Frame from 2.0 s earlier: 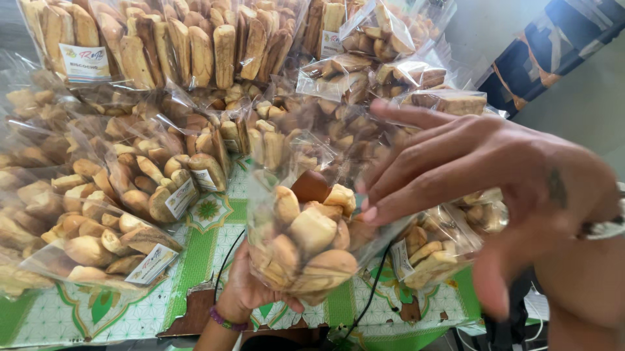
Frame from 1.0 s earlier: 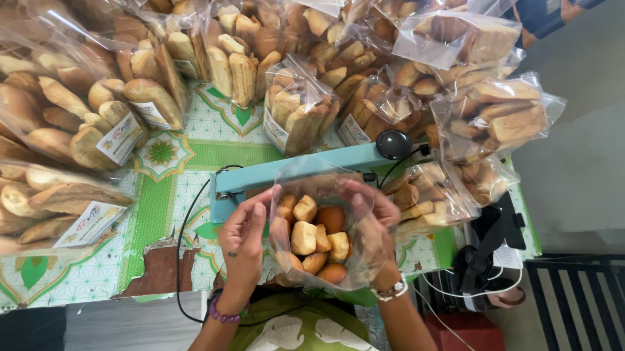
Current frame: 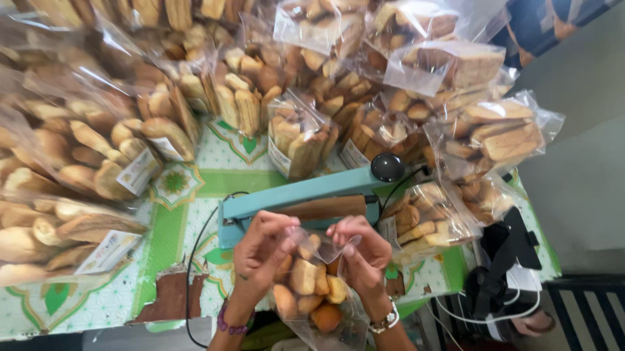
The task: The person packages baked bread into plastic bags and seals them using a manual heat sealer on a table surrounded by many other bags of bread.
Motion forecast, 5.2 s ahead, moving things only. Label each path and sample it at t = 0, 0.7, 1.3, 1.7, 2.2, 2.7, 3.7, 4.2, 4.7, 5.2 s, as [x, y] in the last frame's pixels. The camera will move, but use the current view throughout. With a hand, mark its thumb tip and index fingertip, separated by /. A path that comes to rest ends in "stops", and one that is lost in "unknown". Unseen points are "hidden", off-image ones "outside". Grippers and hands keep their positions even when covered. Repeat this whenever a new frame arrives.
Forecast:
clear bag of biscocho bread: [311, 285] [332, 326] [311, 267] [297, 253] [297, 256] [297, 262] [299, 264] [299, 261] [304, 269] [309, 274]
left hand: [290, 242]/[292, 226] [284, 307]/[307, 302] [278, 233]/[278, 220] [301, 294]/[288, 228] [276, 252]/[290, 233] [284, 246]/[285, 235] [285, 239]/[281, 233] [280, 237]/[269, 232] [290, 258]/[283, 247] [312, 266]/[307, 254]
right hand: [346, 248]/[341, 234] [380, 322]/[387, 318] [352, 231]/[352, 221] [338, 276]/[327, 234] [331, 251]/[319, 237] [323, 236]/[318, 226] [320, 237]/[319, 227] [328, 234]/[329, 228] [337, 262]/[347, 228] [337, 271]/[342, 214]

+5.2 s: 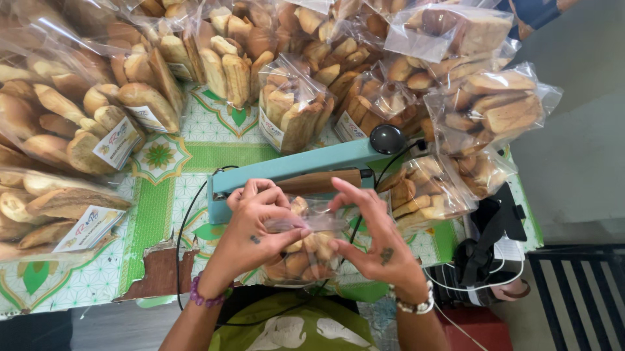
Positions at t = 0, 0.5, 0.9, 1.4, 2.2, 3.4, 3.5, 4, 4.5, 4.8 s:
clear bag of biscocho bread: [305, 246] [298, 248] [295, 247] [299, 249] [300, 248] [305, 267] [315, 271] [364, 259] [346, 249] [311, 251]
left hand: [307, 238]/[302, 226] [289, 228]/[283, 188] [284, 230]/[278, 188] [283, 227]/[282, 187] [286, 226]/[266, 195] [265, 290]/[275, 192] [272, 319]/[286, 199] [330, 248]/[344, 239] [305, 246]/[317, 237] [272, 263]/[284, 249]
right hand: [334, 242]/[340, 184] [319, 224]/[298, 201] [309, 229]/[316, 218] [316, 227]/[323, 220] [324, 232]/[329, 227] [332, 272]/[341, 265] [347, 265]/[347, 257] [368, 202]/[368, 199] [339, 181]/[334, 182] [305, 186]/[301, 188]

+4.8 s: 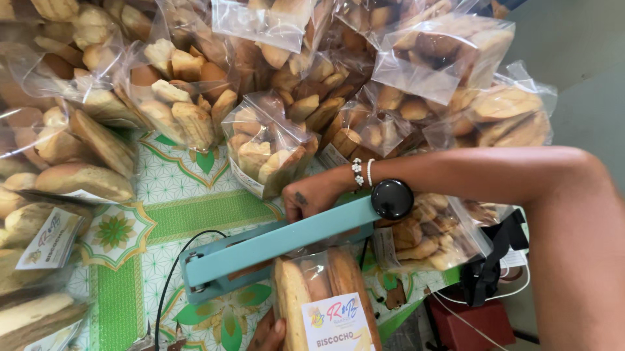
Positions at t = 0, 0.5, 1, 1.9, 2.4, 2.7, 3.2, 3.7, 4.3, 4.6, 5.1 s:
teal heat sealer: [288, 244] [288, 244] [288, 244] [288, 244] [288, 244] [288, 244] [305, 238] [307, 240] [297, 241] [291, 246] [292, 249]
left hand: [284, 321]/[291, 291] [288, 321]/[293, 295] [264, 317]/[250, 283] [272, 242]/[269, 236] [281, 237]/[281, 228] [289, 233]/[287, 228] [290, 236]/[292, 232] [289, 233]/[292, 230] [284, 236]/[288, 232] stops
right hand: [307, 239]/[303, 239] [297, 234]/[293, 232] [300, 229]/[293, 233] [300, 232]/[295, 232] [320, 220]/[313, 220] [321, 221]/[314, 219] [352, 205]/[339, 191] [344, 207]/[349, 200] [346, 200]/[337, 201] [346, 205]/[326, 201] [344, 202]/[324, 195]

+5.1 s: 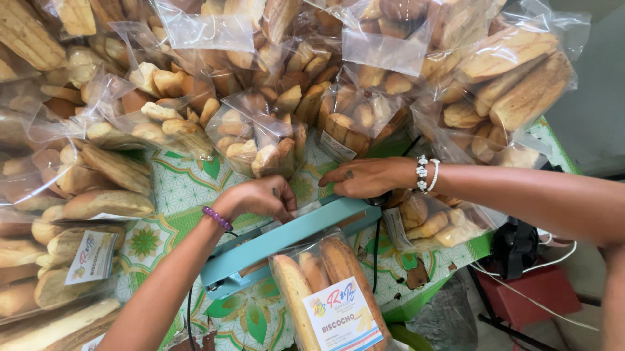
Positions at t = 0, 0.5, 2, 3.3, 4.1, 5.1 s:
clear bag of biscocho bread: [326, 292] [327, 291] [329, 292] [337, 314] [322, 310] [279, 314]
left hand: [288, 223]/[292, 220] [286, 222]/[291, 220] [286, 220]/[292, 217] outside/[280, 281] [302, 324]/[305, 311] outside
right hand: [338, 190]/[322, 183] [338, 190]/[323, 185] [340, 190]/[325, 187] [349, 268]/[325, 256] [333, 310]/[332, 304] [332, 332]/[347, 297]

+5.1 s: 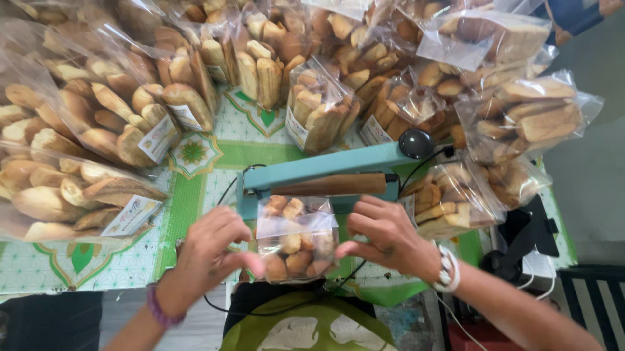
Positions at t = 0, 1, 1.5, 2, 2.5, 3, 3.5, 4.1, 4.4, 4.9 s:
clear bag of biscocho bread: [297, 239] [267, 112] [262, 117] stops
clear bag of biscocho bread: [78, 200] [78, 200] [178, 201] [333, 199] [331, 241] [335, 265] [327, 274] [353, 286] [353, 268] [355, 251]
left hand: [266, 273]/[244, 241] [245, 154]/[205, 110] [131, 150]/[128, 151] [241, 256]/[210, 139] [290, 217]/[315, 190] [304, 252]/[331, 217] [296, 270]/[322, 237] [281, 260]/[349, 210] [281, 259]/[307, 194] [234, 254]/[278, 190]
right hand: [342, 257]/[362, 237] [279, 110]/[270, 65] [240, 227]/[198, 128] [348, 268]/[370, 181] [361, 219]/[354, 191] [401, 222]/[375, 206] [404, 249]/[419, 221] [440, 319]/[419, 260] outside/[479, 292] [427, 248]/[360, 238]

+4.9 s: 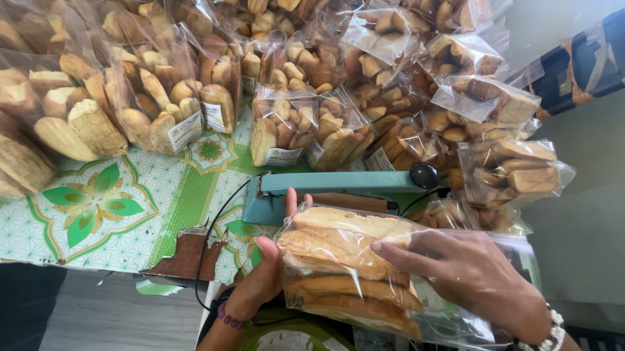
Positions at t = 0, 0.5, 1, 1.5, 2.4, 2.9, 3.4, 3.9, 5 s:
clear bag of biscocho bread: [347, 268] [337, 245] [339, 254] [349, 263] [341, 254] [347, 259] [351, 256] [331, 252] [321, 248]
left hand: [254, 240]/[291, 193] [252, 213]/[303, 199] [253, 218]/[296, 202] [244, 216]/[291, 200] [264, 231]/[304, 228] [278, 231]/[312, 227] [261, 220]/[316, 221] [253, 218]/[307, 212] [234, 211]/[290, 182]
right hand: [427, 264]/[372, 244] [427, 242]/[414, 219] [397, 270]/[366, 260] [410, 292]/[384, 277] [470, 203]/[454, 184] [406, 260]/[375, 244] [415, 264]/[395, 250] [462, 261]/[394, 223] [447, 233]/[422, 214]

